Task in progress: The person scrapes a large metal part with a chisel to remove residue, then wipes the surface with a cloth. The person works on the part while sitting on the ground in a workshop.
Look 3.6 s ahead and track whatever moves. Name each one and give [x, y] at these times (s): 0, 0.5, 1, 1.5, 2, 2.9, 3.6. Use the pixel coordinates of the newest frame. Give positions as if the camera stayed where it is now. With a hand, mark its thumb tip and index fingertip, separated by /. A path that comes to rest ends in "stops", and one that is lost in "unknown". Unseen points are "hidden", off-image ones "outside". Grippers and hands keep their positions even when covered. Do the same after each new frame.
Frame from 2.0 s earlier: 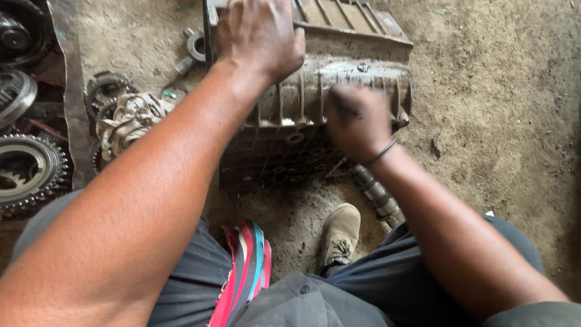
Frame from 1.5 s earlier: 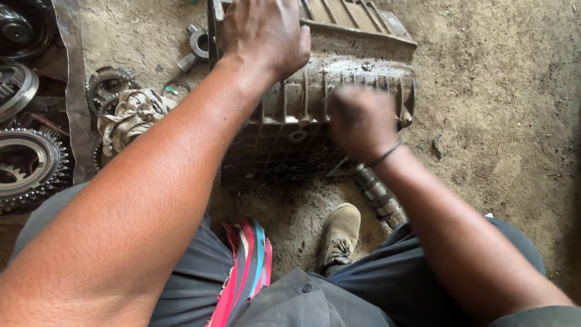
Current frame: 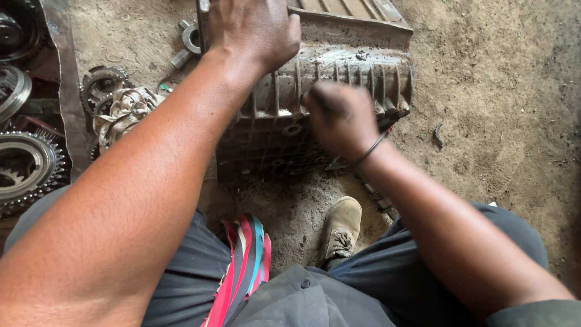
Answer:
thin black metal scraper blade: [325, 101] [323, 101] [324, 97] [327, 93] [323, 94] [339, 83] [341, 80]
right hand: [315, 86]/[320, 103] [312, 83]/[320, 101] [313, 82]/[319, 97] [310, 80]/[314, 93] [313, 77]/[314, 90] [312, 82]/[319, 101] [308, 92]/[308, 100]

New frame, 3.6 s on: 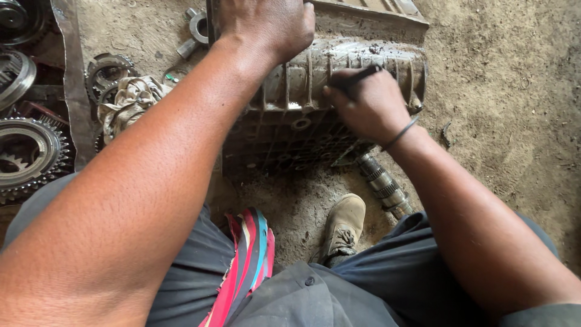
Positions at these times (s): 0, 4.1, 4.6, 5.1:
thin black metal scraper blade: [356, 77] [359, 61] [364, 54] [363, 63]
left hand: [298, 5]/[286, 13] outside/[286, 16] [289, 1]/[288, 21] unknown
right hand: [321, 89]/[320, 97] [329, 61]/[327, 78] [329, 65]/[328, 81] [326, 67]/[325, 85]

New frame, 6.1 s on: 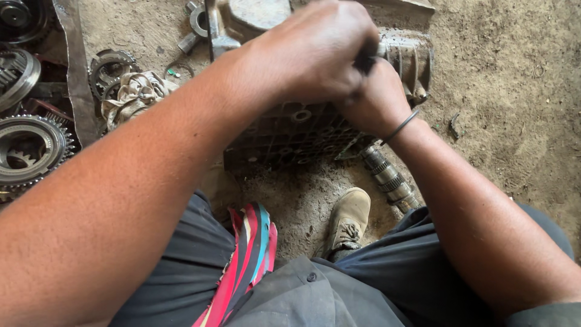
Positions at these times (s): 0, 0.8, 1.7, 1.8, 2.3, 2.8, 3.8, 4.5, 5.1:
thin black metal scraper blade: [365, 62] [360, 70] [351, 73] [362, 59] [353, 69] [338, 115] [334, 113] [357, 101] [370, 58]
left hand: [350, 66]/[357, 63] outside/[274, 19] [280, 1]/[270, 24] [280, 1]/[270, 24] [282, 1]/[268, 23] outside/[268, 20] outside/[270, 16] outside/[268, 13] outside/[268, 8]
right hand: [339, 84]/[343, 87] [331, 75]/[337, 88] [329, 76]/[334, 86] [332, 71]/[335, 84] [322, 77]/[322, 86] [320, 97]/[324, 115] [325, 89]/[329, 109] [324, 92]/[330, 108] [337, 53]/[329, 69]

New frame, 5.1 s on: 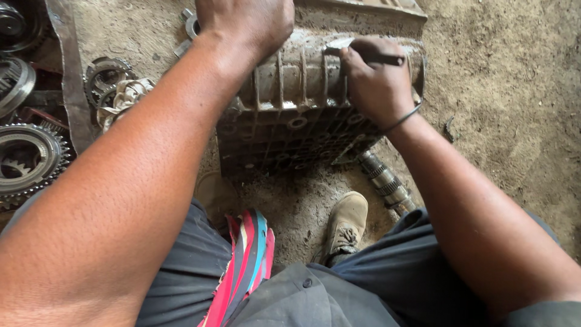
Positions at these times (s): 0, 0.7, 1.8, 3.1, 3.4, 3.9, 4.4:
thin black metal scraper blade: [368, 56] [397, 50] [342, 51] [323, 95] [316, 103] [319, 85] [316, 101]
left hand: outside/[266, 9] outside [314, 41]/[309, 42] outside [285, 3]/outside [287, 4]/outside [288, 1]/outside
right hand: [335, 52]/[327, 69] [385, 39]/[385, 59] [351, 56]/[356, 36] [337, 95]/[328, 94] [330, 104]/[327, 102] [336, 81]/[327, 86] [338, 104]/[328, 100]

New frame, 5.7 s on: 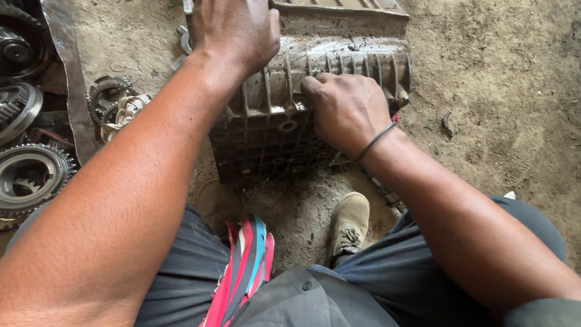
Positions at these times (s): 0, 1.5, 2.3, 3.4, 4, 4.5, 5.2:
thin black metal scraper blade: [300, 94] [315, 100] [306, 102] [313, 103] [308, 96] [311, 108] [312, 111]
right hand: [331, 87]/[317, 93] [321, 113]/[324, 124] [316, 108]/[317, 112] [328, 109]/[326, 109] [322, 104]/[325, 106] [323, 114]/[328, 117] [333, 115]/[334, 119]

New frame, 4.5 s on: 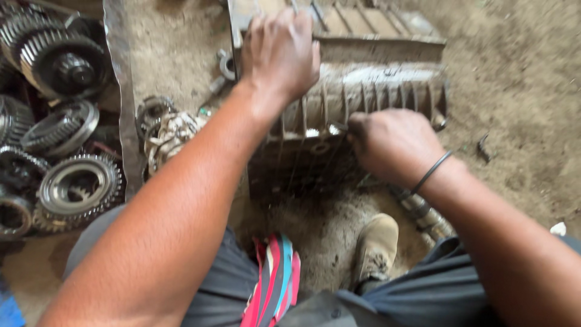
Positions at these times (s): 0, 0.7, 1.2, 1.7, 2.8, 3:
left hand: [308, 37]/[301, 30] [302, 46]/[300, 41] [309, 48]/[300, 41] [300, 44]/[304, 45] [306, 43]/[298, 36] [304, 42]/[298, 38]
right hand: [353, 134]/[358, 136] [363, 135]/[363, 139] [366, 140]/[356, 136] [367, 139]/[360, 137] [349, 142]/[348, 141] [346, 142]/[346, 139]

